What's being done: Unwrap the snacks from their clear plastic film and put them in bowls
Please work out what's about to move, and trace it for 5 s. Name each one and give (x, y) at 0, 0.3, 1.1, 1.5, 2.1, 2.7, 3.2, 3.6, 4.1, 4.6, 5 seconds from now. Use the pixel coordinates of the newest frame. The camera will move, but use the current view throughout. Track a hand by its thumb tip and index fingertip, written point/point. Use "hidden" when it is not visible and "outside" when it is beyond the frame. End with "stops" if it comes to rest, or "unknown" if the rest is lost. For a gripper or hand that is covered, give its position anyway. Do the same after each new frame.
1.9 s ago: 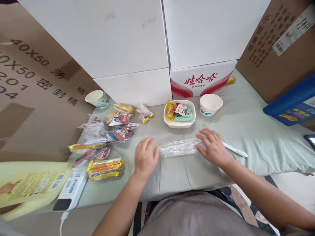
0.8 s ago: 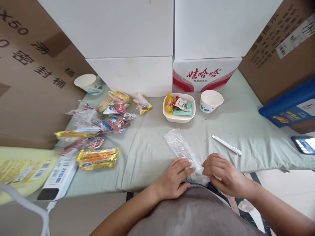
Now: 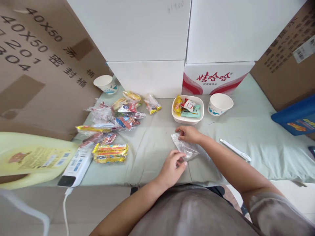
clear plastic film: (185, 147) (188, 151) (189, 156) (186, 145) (188, 143) (211, 108) hidden hidden hidden hidden hidden
white utility knife: (235, 150) (235, 150) (235, 150) (235, 150) (235, 150) (235, 150) (235, 150) (235, 150) (232, 148) (205, 144) (204, 144)
bunch of yellow snack sticks: (153, 105) (153, 105) (153, 105) (153, 105) (153, 105) (153, 105) (153, 105) (153, 105) (160, 115) (183, 145) (179, 143)
clear plastic film: (152, 103) (152, 103) (152, 103) (152, 103) (152, 103) (152, 103) (152, 103) (152, 103) (160, 113) (183, 143) (180, 142)
left hand: (184, 161)/(186, 155) (181, 143)/(183, 145) (186, 150)/(192, 146) (180, 146)/(186, 133) (181, 144)/(182, 142) (178, 142)/(181, 140) (179, 143)/(182, 142) (166, 127)/(168, 119) (159, 113)/(161, 112) (182, 143)/(179, 135) (181, 147)/(178, 137)
right hand: (180, 138)/(176, 132) (181, 136)/(177, 131) (196, 166)/(190, 163) (188, 140)/(189, 141) (195, 134)/(196, 136) (214, 112)/(208, 112) (209, 113)/(210, 111) (221, 101)/(220, 102) (230, 152)/(226, 149) (206, 146)/(197, 141) (207, 145)/(197, 143)

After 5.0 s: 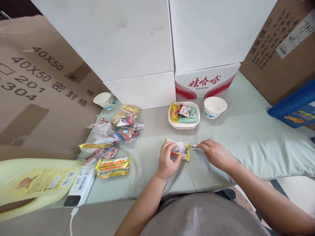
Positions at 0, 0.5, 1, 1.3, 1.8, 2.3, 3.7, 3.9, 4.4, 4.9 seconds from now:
white utility knife: (203, 147) (229, 148) stops
bunch of yellow snack sticks: (178, 150) (186, 158) (186, 158) (190, 158) (193, 157) (173, 147) (185, 120) stops
clear plastic film: (179, 148) (189, 154) (183, 147) (181, 155) (182, 150) (180, 164) (182, 160) (184, 162) (186, 158) (185, 152)
left hand: (180, 153)/(176, 144) (175, 149)/(175, 147) (181, 156)/(182, 149) (180, 180)/(181, 179) (194, 167)/(194, 148) (169, 151)/(175, 139) (166, 189)/(168, 178) (161, 191)/(166, 192) (160, 162)/(160, 162) (162, 145)/(160, 140)
right hand: (206, 149)/(196, 147) (187, 175)/(181, 170) (194, 159)/(192, 157) (206, 161)/(201, 156) (198, 145)/(190, 140) (195, 145)/(191, 142) (202, 163)/(196, 150) (207, 180)/(203, 174) (215, 162)/(207, 160) (206, 141)/(204, 137)

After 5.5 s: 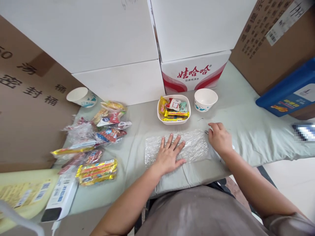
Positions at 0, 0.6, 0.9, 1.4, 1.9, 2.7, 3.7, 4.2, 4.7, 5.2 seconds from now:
clear plastic film: (180, 148) (175, 150) (177, 149) (177, 149) (177, 147) (189, 163) (174, 152) (178, 149) (178, 155) (177, 151)
left hand: (184, 160)/(185, 142) (154, 166)/(149, 148) (149, 171)/(155, 168) (146, 153)/(148, 150) (161, 147)/(160, 138) (190, 179)/(193, 167) (176, 167)/(176, 156) (170, 149)/(171, 147) (172, 151)/(175, 145) (173, 154)/(177, 144)
right hand: (209, 129)/(207, 124) (198, 155)/(196, 139) (208, 164)/(204, 160) (207, 145)/(205, 145) (192, 147)/(190, 138) (215, 179)/(206, 179) (172, 142)/(166, 135) (180, 140)/(177, 134) (186, 171)/(181, 162) (180, 163)/(178, 162)

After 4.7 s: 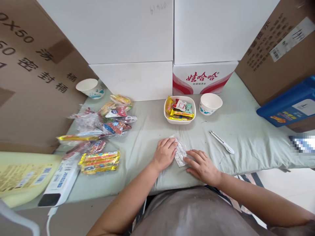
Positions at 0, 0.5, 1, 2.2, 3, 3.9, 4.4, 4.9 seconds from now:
white utility knife: (222, 142) (222, 142) (222, 142) (222, 142) (222, 142) (214, 137) (215, 138) (198, 150)
clear plastic film: (180, 153) (180, 149) (179, 146) (207, 105) hidden hidden hidden hidden
red and white snack packet: (116, 113) (116, 113) (116, 113) (116, 113) (116, 113) (120, 103) (184, 156) (183, 156)
clear plastic film: (115, 112) (115, 112) (115, 112) (115, 112) (115, 112) (119, 103) (185, 155) (184, 157)
left hand: (175, 148)/(179, 143) (176, 151)/(181, 143) (173, 150)/(178, 143) (172, 149)/(174, 142) (173, 152)/(175, 144) (127, 109)/(117, 102) (187, 172)/(188, 160) (173, 159)/(174, 158)
right hand: (188, 169)/(183, 160) (182, 160)/(180, 159) (179, 140)/(180, 141) (208, 107)/(204, 106) unknown

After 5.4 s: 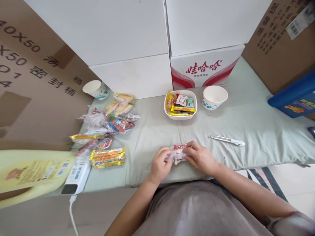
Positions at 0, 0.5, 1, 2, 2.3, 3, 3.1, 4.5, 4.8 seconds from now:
red and white snack packet: (180, 153) (175, 147) (175, 152) (149, 139) (162, 107) (187, 100) stops
clear plastic film: (177, 154) (187, 151) (175, 163) (168, 160) (169, 159) (172, 165) (172, 163) (177, 156) (181, 157)
left hand: (168, 157)/(172, 153) (168, 150)/(165, 141) (176, 179)/(177, 181) (148, 143)/(147, 136) (159, 112)/(158, 102) (197, 134)/(196, 132) (184, 140)/(185, 138) (158, 162)/(158, 152) (154, 184)/(160, 176)
right hand: (186, 157)/(184, 151) (204, 146)/(199, 140) (193, 167)/(192, 170) (183, 155)/(181, 139) (183, 154)/(181, 139) (184, 153)/(183, 139) (184, 154)/(183, 139) (193, 151)/(189, 139) (212, 183)/(200, 169)

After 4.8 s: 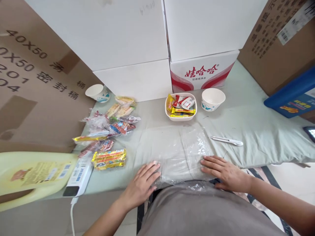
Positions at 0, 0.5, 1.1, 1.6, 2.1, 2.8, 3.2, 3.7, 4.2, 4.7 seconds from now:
clear plastic film: (181, 157) (182, 161) (178, 144) (179, 142) (180, 141) (184, 142) (176, 142) (179, 143) (177, 139) (177, 139)
left hand: (155, 185)/(161, 177) (161, 174)/(161, 167) (158, 141)/(157, 141) (159, 133)/(159, 133) (160, 132)/(159, 131) (182, 151)/(185, 137) (163, 145)/(161, 133) (150, 156)/(155, 156) (153, 138)/(155, 137) (172, 146)/(171, 137)
right hand: (212, 183)/(200, 169) (205, 158)/(200, 160) (197, 143)/(196, 136) (199, 136)/(199, 137) (199, 132)/(201, 134) (199, 133)/(198, 126) (191, 147)/(188, 134) (207, 155)/(202, 155) (200, 133)/(200, 133) (186, 153)/(183, 137)

